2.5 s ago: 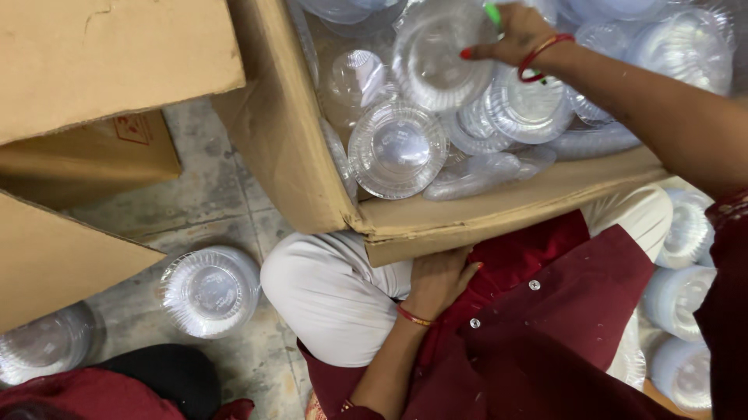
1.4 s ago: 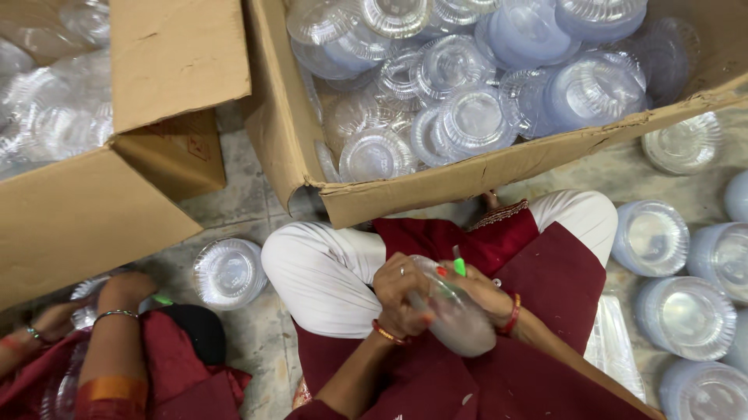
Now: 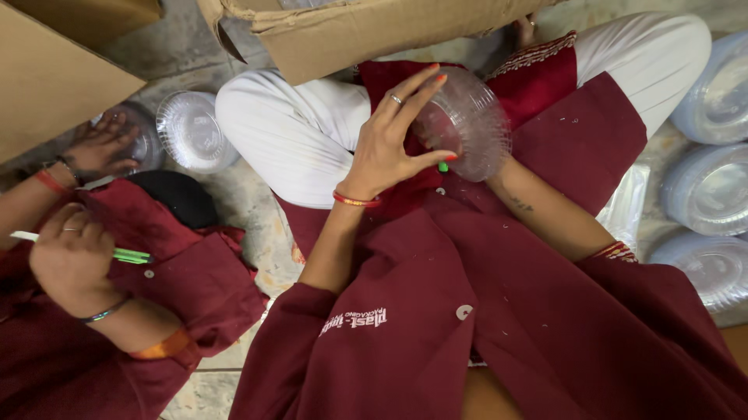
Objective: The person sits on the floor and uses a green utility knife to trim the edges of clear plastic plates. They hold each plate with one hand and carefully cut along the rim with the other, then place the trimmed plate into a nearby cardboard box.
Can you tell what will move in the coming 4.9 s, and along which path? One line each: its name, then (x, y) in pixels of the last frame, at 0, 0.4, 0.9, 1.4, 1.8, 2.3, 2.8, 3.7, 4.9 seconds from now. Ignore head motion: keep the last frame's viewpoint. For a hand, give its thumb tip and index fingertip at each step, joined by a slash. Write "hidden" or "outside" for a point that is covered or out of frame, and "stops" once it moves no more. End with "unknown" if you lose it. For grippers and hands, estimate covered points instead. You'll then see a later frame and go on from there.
green utility knife: (443, 165) (450, 152) (460, 135) (466, 130) (497, 111) (603, 94) (714, 92) (741, 91) (731, 71)
stack of clear plastic plates: (460, 124) (458, 123) (414, 137) (408, 131) (400, 122) (491, 89) (513, 91) (520, 88) (527, 89)
left hand: (456, 155)/(441, 76) (464, 166)/(435, 80) (391, 147)/(391, 117) (386, 136)/(384, 115) (372, 122)/(373, 110) (411, 87)/(439, 73) (445, 81)/(467, 63) (494, 104)/(489, 64) (498, 112)/(484, 58)
right hand: (436, 106)/(421, 77) (438, 97)/(421, 72) (473, 76)/(456, 92) (470, 80)/(453, 90) (534, 65)/(506, 60) (554, 77)/(576, 78) (691, 50)/(710, 33) (739, 50)/outside (692, 31)/(715, 12)

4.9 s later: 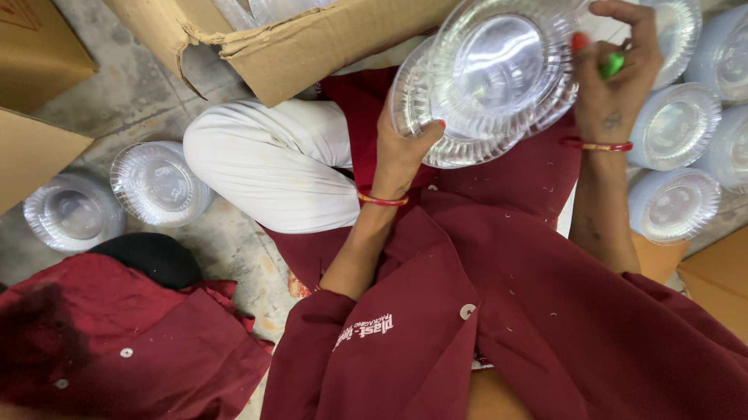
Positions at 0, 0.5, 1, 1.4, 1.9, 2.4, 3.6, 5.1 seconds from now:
green utility knife: (611, 64) (593, 65) (569, 70) (618, 98) (557, 94) (552, 95) (531, 125) (495, 173)
stack of clear plastic plates: (465, 99) (436, 100) (396, 152) stops
clear plastic plate: hidden (515, 77) (467, 74) (447, 79) (465, 80) (472, 81) (470, 82) (266, 130)
clear plastic plate: hidden hidden hidden (628, 38) (527, 48) (526, 41) (515, 62) outside
left hand: (443, 122)/(422, 78) (402, 108)/(375, 66) (424, 119)/(430, 110) (419, 116)/(420, 113) (407, 111)/(434, 104) (405, 110)/(437, 97) (409, 108)/(414, 96) (193, 111)/(185, 81)
right hand: (578, 38)/(590, 22) (582, 30)/(567, 66) (556, 41)/(543, 73) (677, 19)/(664, 30) (525, 66)/(540, 51) (530, 65)/(537, 51) (537, 67)/(533, 69) (411, 140)/(428, 101)

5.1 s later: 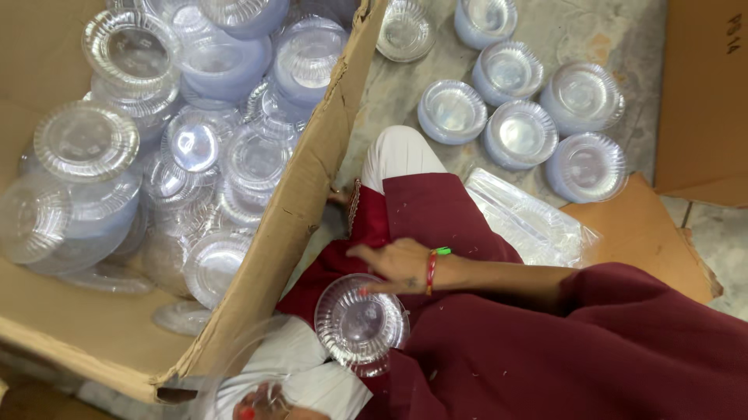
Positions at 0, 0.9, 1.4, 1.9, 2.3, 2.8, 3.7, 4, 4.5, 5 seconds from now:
green utility knife: (441, 252) (437, 179) (394, 184) (376, 201) (365, 210) (366, 209) (383, 178) (376, 194) (380, 216) (383, 210)
clear plastic plate: (259, 376) (321, 286) (343, 240) (345, 237) (334, 231) (327, 230) (350, 238) (337, 235) (354, 249) (358, 249)
left hand: (198, 413)/(185, 394) (296, 307)/(291, 292) (319, 267)/(310, 248) (324, 264)/(310, 246) (325, 267)/(311, 248) (322, 268)/(310, 246) (341, 257)/(320, 237) (330, 264)/(314, 244) (343, 272)/(343, 250) (357, 269)/(354, 251)
right hand: (366, 286)/(356, 252) (399, 187)/(401, 135) (391, 171)/(391, 190) (373, 189)/(369, 199) (358, 199)/(359, 217) (361, 197)/(360, 216) (357, 191)/(361, 191) (368, 179)/(359, 185) (367, 214)/(369, 214) (411, 226)/(383, 215)

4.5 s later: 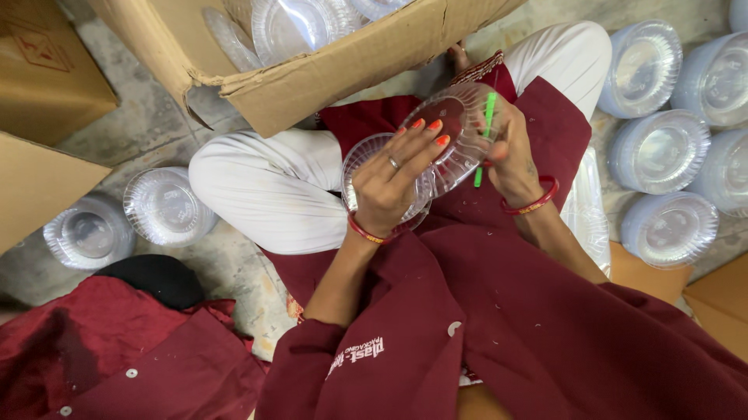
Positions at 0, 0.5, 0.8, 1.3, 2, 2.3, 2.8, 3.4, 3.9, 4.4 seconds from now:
green utility knife: (486, 128) (500, 126) (501, 132) (498, 129) (498, 134) (495, 123) (471, 138) (532, 102) (498, 117) (494, 132)
clear plastic plate: (449, 140) (455, 144) (452, 139) (445, 132) (451, 125) (452, 121) (458, 109) (443, 141) (447, 165) (444, 177)
left hand: (418, 151)/(439, 133) (436, 160)/(452, 143) (436, 158)/(450, 141) (429, 146)/(446, 124) (435, 140)/(451, 111) (434, 139)/(448, 104) (438, 134)/(441, 95) (401, 127)/(411, 92) (415, 147)/(423, 117) (413, 152)/(418, 116)
right hand: (483, 117)/(473, 115) (520, 166)/(488, 129) (516, 162)/(485, 130) (506, 165)/(488, 133) (485, 160)/(477, 139) (460, 178)/(478, 128) (427, 173)/(460, 142) (549, 83)/(526, 84) (509, 96)/(497, 135) (505, 109)/(506, 149)

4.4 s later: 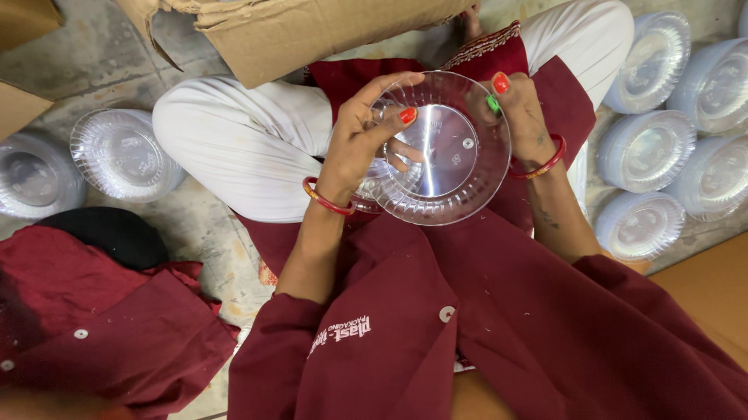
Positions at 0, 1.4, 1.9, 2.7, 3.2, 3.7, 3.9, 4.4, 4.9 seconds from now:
green utility knife: (492, 104) (488, 126) (474, 114) (474, 105) (489, 127) (489, 162) (488, 115) (511, 72) (502, 53)
clear plastic plate: (435, 147) (397, 111) (390, 106) (404, 127) (416, 139) (362, 91) (400, 101) (410, 113) (412, 109)
left hand: (405, 116)/(414, 76) (358, 92)/(349, 50) (350, 87)/(340, 45) (366, 98)/(364, 59) (377, 110)/(374, 70) (327, 81)/(308, 36) (344, 96)/(328, 63) (383, 99)/(382, 64) (382, 85)/(395, 57)
right hand: (508, 80)/(500, 124) (500, 109)/(478, 136) (488, 97)/(471, 127) (487, 82)/(474, 122) (505, 108)/(487, 139) (505, 138)/(486, 160) (494, 119)/(471, 109) (470, 66)/(465, 52) (477, 38)/(470, 22)

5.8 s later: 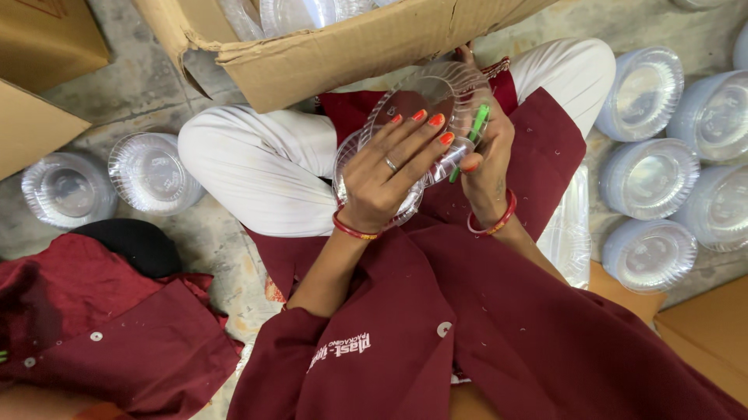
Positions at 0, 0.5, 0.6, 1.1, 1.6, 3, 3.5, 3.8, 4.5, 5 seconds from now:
green utility knife: (475, 132) (476, 132) (479, 128) (475, 137) (470, 137) (517, 103) (480, 123) (477, 125) stops
clear plastic plate: (425, 124) (426, 115) (428, 114) (430, 109) (430, 107) (440, 127) (445, 122) (438, 121) (435, 113) (437, 111)
left hand: (432, 153)/(443, 132) (437, 146)/(450, 123) (439, 145)/(451, 123) (444, 142)/(454, 114) (449, 140)/(452, 109) (406, 116)/(415, 91) (413, 142)/(430, 124) (421, 148)/(434, 130) (426, 143)/(436, 123) (444, 154)/(441, 118)
right hand: (479, 163)/(464, 130) (464, 175)/(456, 119) (457, 178)/(460, 112) (457, 170)/(456, 117) (454, 163)/(453, 113) (514, 88)/(500, 97) (460, 145)/(469, 127) (458, 158)/(466, 129) (461, 152)/(460, 134) (435, 174)/(467, 126)

